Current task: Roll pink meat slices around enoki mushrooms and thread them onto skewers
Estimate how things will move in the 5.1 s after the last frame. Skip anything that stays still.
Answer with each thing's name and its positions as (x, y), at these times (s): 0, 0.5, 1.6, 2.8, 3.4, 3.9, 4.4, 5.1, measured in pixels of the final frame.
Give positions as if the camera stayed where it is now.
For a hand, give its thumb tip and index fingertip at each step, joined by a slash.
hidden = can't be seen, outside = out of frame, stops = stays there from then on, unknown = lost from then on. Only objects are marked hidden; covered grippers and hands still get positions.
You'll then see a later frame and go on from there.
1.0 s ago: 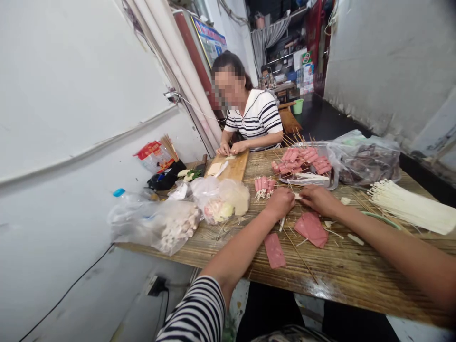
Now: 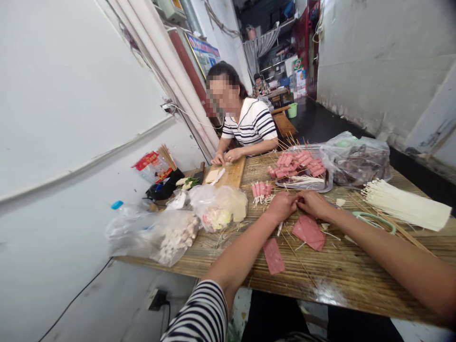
small enoki mushroom bunch: (296, 199) (291, 199) (285, 196) (273, 210) (263, 236) (271, 260) stops
left hand: (294, 204)/(295, 204) (287, 194)/(290, 198) (284, 200)/(289, 200) (272, 210)/(272, 204) (268, 241)/(269, 237) (270, 266)/(274, 266) (270, 275)/(278, 267) (273, 266)/(277, 264)
right hand: (299, 203)/(297, 204) (298, 202)/(297, 204) (278, 193)/(285, 198) (268, 213)/(274, 219) (263, 241)/(270, 242) (275, 264)/(273, 269) unknown

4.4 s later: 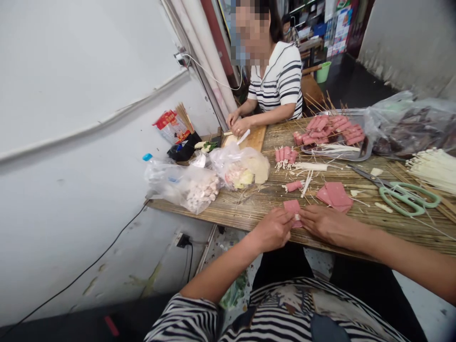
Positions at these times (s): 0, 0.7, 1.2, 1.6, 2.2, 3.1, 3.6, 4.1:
left hand: (293, 228)/(300, 223) (296, 221)/(300, 221) (292, 217)/(298, 217) (294, 222)/(300, 218) (296, 218)/(295, 219) (296, 220)/(294, 218) (296, 217)/(294, 220) (298, 216)/(297, 213)

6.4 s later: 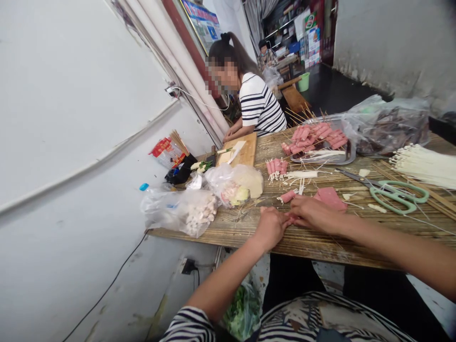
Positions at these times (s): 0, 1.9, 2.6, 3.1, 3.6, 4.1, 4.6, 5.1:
bamboo skewer with meat roll: (289, 197) (287, 196) (302, 230) (309, 234) (310, 235) (310, 235) (308, 234) (303, 228)
left hand: (292, 219)/(290, 225) (291, 218)/(295, 213) stops
right hand: (291, 220)/(292, 222) (315, 212)/(311, 211) (350, 265)/(335, 256) (353, 273)/(341, 262) (357, 278)/(336, 257) (359, 276)/(337, 257) (353, 270)/(332, 252) (346, 262)/(327, 247)

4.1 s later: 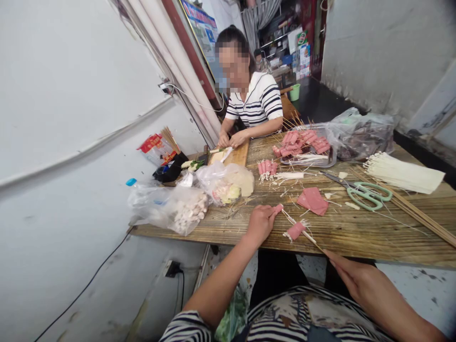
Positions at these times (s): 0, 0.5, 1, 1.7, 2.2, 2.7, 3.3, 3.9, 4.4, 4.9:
pink meat slice: (278, 208) (278, 209) (277, 209) (279, 210) (277, 207) (270, 185) (274, 188) stops
bamboo skewer with meat roll: (296, 230) (294, 229) (290, 225) (282, 215) (279, 211) (273, 189) (277, 191) stops
loose enoki mushroom strand: (309, 237) (309, 237) (309, 237) (309, 237) (296, 210) (341, 190) (291, 174) (291, 183) stops
pink meat slice: hidden hidden hidden hidden hidden hidden (312, 198) (310, 197) (313, 186) (281, 222)
left hand: (279, 211)/(283, 209) (279, 210)/(283, 208) (279, 210)/(282, 209) (284, 216)/(282, 211) (279, 213)/(281, 204) (275, 190)/(274, 182) (278, 202)/(283, 188) (276, 203)/(281, 194) (253, 209)/(255, 201) (252, 209)/(254, 201)
right hand: (336, 264)/(318, 249) (331, 259)/(314, 245) (325, 253)/(310, 240) (304, 233)/(307, 235) (304, 213)/(302, 218) (359, 192)/(353, 192) (303, 172)/(301, 171) (319, 208)/(323, 212) (314, 181)/(309, 181) (286, 209)/(286, 215)

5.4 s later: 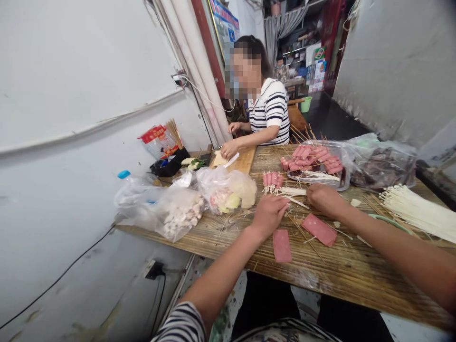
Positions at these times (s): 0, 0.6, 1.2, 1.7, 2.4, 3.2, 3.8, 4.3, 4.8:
small enoki mushroom bunch: (294, 191) (307, 193) (310, 193) (302, 191) (305, 169) (296, 174) (277, 170) (287, 217) (292, 208)
left hand: (289, 205)/(293, 202) (305, 195)/(305, 198) (309, 196)/(309, 198) (305, 177)/(306, 174) (308, 167)/(305, 164) (294, 166)/(292, 166) (269, 160)/(271, 159) (298, 210)/(297, 215) (302, 218)/(296, 217)
right hand: (310, 197)/(310, 200) (312, 195)/(308, 195) (313, 196)/(310, 198) (311, 196)/(310, 198) (292, 188)/(297, 194) (303, 198)/(301, 196) (310, 199)/(311, 200) (298, 203)/(296, 205) (296, 215)/(299, 223)

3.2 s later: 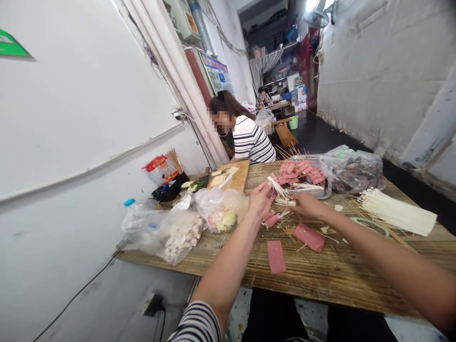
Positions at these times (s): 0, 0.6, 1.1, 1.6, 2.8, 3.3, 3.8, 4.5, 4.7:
small enoki mushroom bunch: (278, 187) (260, 186) (273, 227) (274, 219) (269, 249) (271, 259) (273, 262) hidden hidden
left hand: (274, 181)/(274, 180) (251, 178)/(253, 177) (280, 218)/(282, 223) (284, 225)/(281, 225) (275, 249)/(276, 247) (273, 266)/(279, 265) (278, 278)/(279, 268) (276, 258)/(278, 258) (273, 257)/(277, 258)
right hand: (291, 208)/(289, 206) (297, 208)/(299, 210) (282, 213)/(281, 215) (281, 224)/(286, 230) (270, 248)/(279, 251) (279, 263)/(277, 269) (283, 271)/(280, 268) (278, 256)/(275, 262) (279, 255)/(279, 263)

